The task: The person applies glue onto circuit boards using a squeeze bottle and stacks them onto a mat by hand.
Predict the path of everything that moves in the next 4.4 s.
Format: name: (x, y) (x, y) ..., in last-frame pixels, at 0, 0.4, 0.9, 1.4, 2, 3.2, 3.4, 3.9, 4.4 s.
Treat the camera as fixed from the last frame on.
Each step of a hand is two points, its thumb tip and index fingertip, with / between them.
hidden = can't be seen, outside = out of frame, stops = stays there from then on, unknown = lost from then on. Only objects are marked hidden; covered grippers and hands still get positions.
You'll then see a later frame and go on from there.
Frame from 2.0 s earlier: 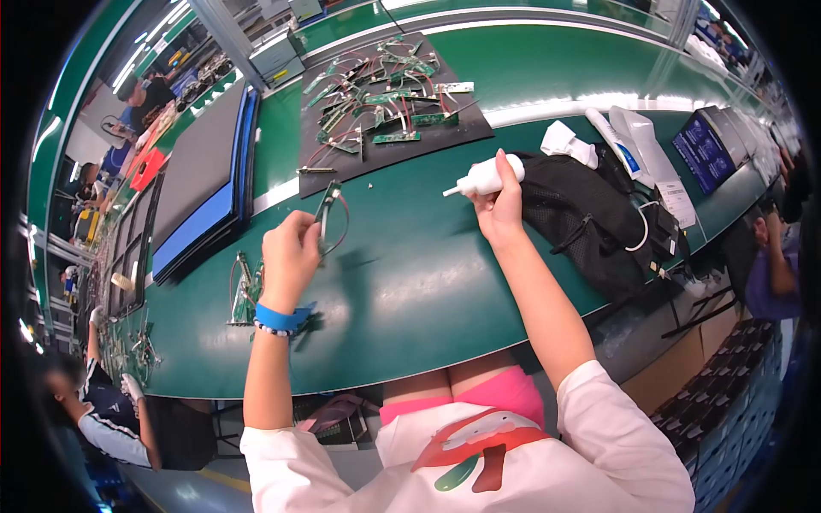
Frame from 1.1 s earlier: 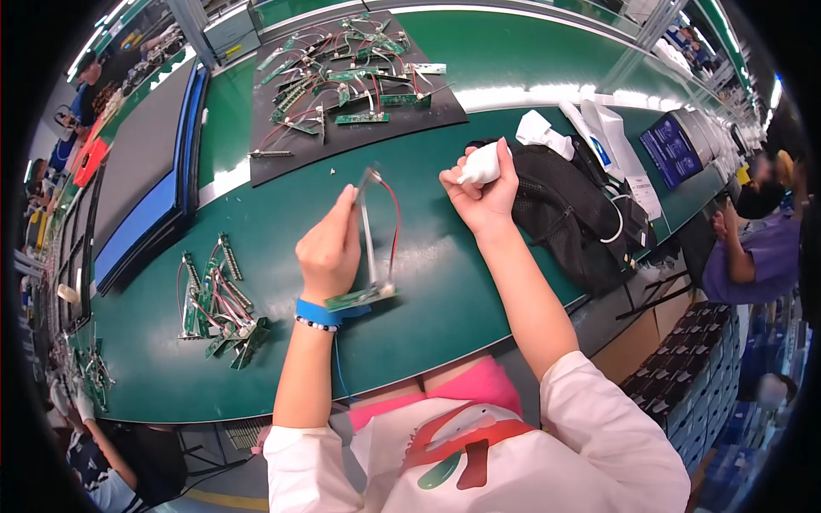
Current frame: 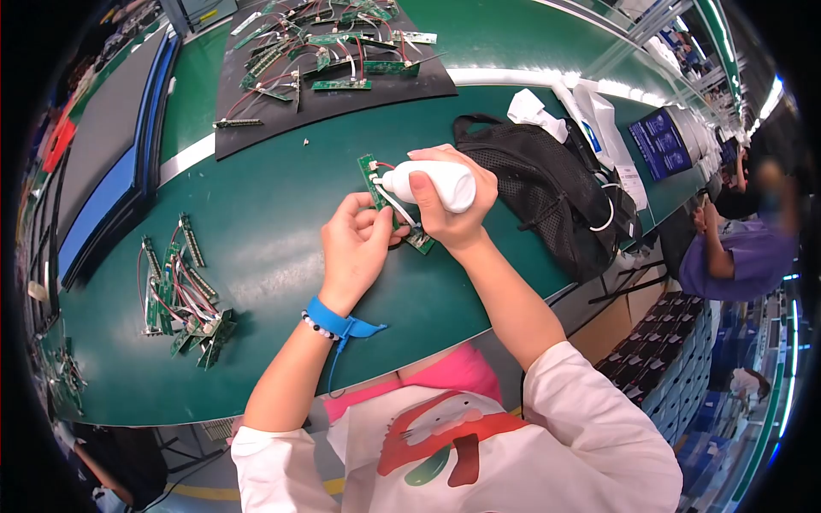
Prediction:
white glue squeeze bottle: (432, 185) (427, 189) (448, 156) (492, 153) (466, 143) (437, 180) (444, 176) (478, 140) (474, 138)
wired pair of green circuit boards: (394, 205) (393, 206) (382, 200) (412, 171) (375, 165) (358, 170) (358, 166) (270, 74) outside
left hand: (389, 209)/(386, 202) (388, 209)/(386, 204) (375, 203)/(374, 196) (400, 209)/(391, 189) (373, 196)/(372, 188) (365, 194)/(364, 187) (366, 193)/(361, 183) (273, 83)/(273, 80) outside
right hand: (406, 173)/(422, 157) (401, 179)/(417, 161) (470, 124)/(434, 144) (513, 116)/(478, 140) (487, 113)/(458, 126) (407, 170)/(426, 159) (417, 164)/(435, 154) (497, 117)/(481, 121) (486, 118)/(471, 125)

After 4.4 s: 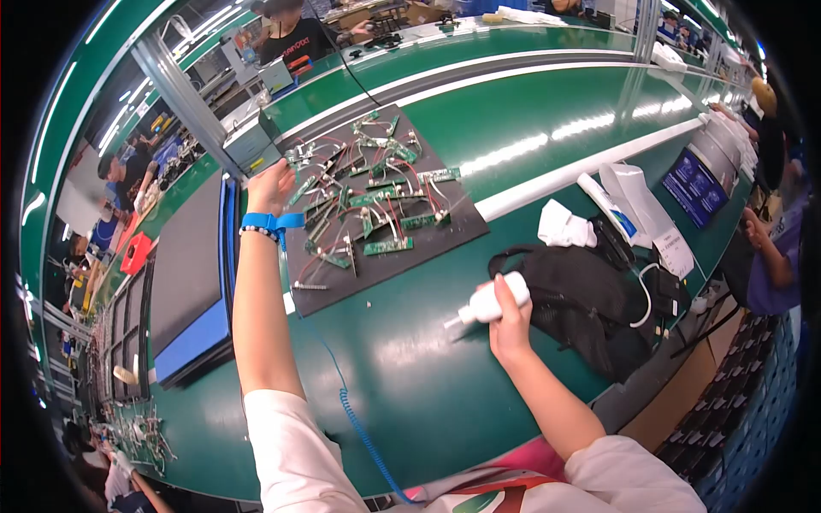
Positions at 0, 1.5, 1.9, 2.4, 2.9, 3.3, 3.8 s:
white glue squeeze bottle: (494, 299) (476, 304) (476, 305) (503, 293) (468, 322) (459, 328) (486, 315)
wired pair of green circuit boards: hidden (255, 404) (220, 397) (406, 370) (425, 327) (419, 336) (410, 347)
left hand: (284, 159)/(285, 162) (248, 415)/(240, 414) (203, 404)/(199, 404) (364, 356)/(361, 357) (424, 347)/(390, 326) (427, 354)/(370, 331) (404, 364)/(360, 330)
right hand: (501, 279)/(491, 285) (479, 284)/(475, 287) (480, 283)/(474, 290) (520, 269)/(495, 283) (474, 300)/(462, 303) (463, 302)/(452, 312) (499, 285)/(475, 310)

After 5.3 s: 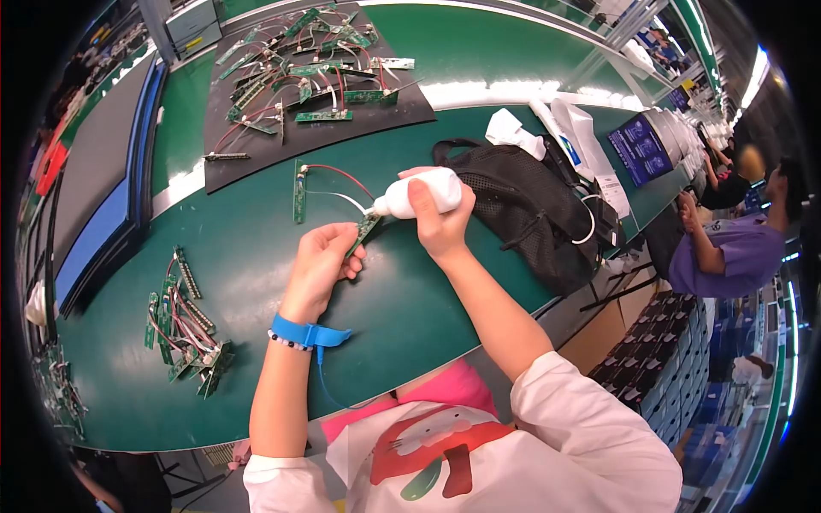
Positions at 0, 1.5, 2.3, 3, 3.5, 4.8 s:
white glue squeeze bottle: (421, 194) (436, 175) (448, 170) (459, 179) (407, 209) (454, 171)
wired pair of green circuit boards: (336, 205) (344, 207) (379, 237) (383, 232) (380, 244) (390, 235)
left hand: (353, 228)/(363, 232) (360, 233)/(369, 236) (309, 208)/(306, 200) (329, 209)/(338, 206) (337, 213)/(349, 209) (332, 212)/(347, 210)
right hand: (411, 181)/(410, 179) (457, 155)/(431, 160) (478, 145)/(437, 157) (475, 161)/(456, 159) (386, 202)/(391, 196) (480, 146)/(448, 153)

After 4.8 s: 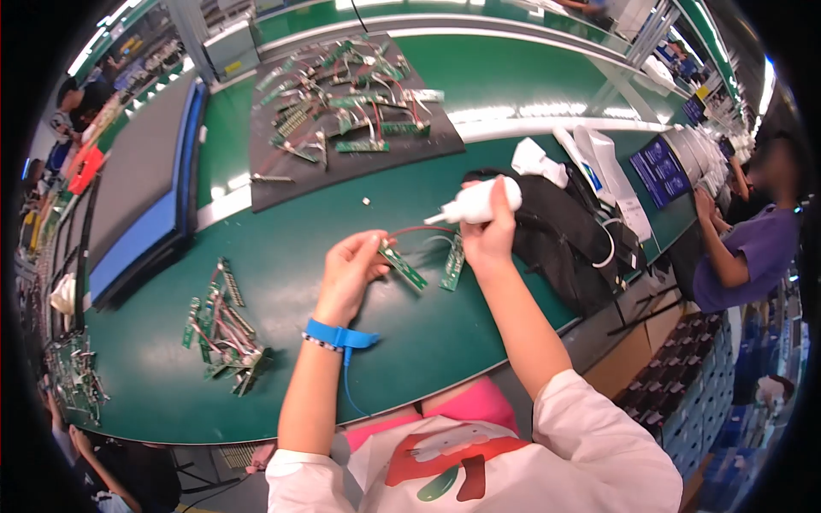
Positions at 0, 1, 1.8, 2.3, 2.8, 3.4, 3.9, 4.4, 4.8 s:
white glue squeeze bottle: (481, 201) (479, 195) (474, 201) (478, 198) (472, 199) (485, 192) (464, 210) (447, 224) (443, 227)
wired pair of green circuit boards: hidden hidden (199, 340) (174, 326) (173, 362) (397, 229) (422, 245) (417, 247) (413, 248)
left hand: (373, 236)/(385, 234) (265, 37)/(269, 43) (99, 274)/(99, 259) (167, 331)/(159, 329) (138, 342)/(134, 338) (367, 238)/(363, 235) (405, 253)/(407, 249) unknown
right hand: (503, 179)/(476, 185) (497, 178)/(474, 187) (495, 175)/(467, 190) (500, 176)/(470, 186) (494, 175)/(463, 187) (510, 172)/(478, 181) (467, 196)/(455, 198) (437, 215)/(439, 207) (429, 219)/(436, 209)

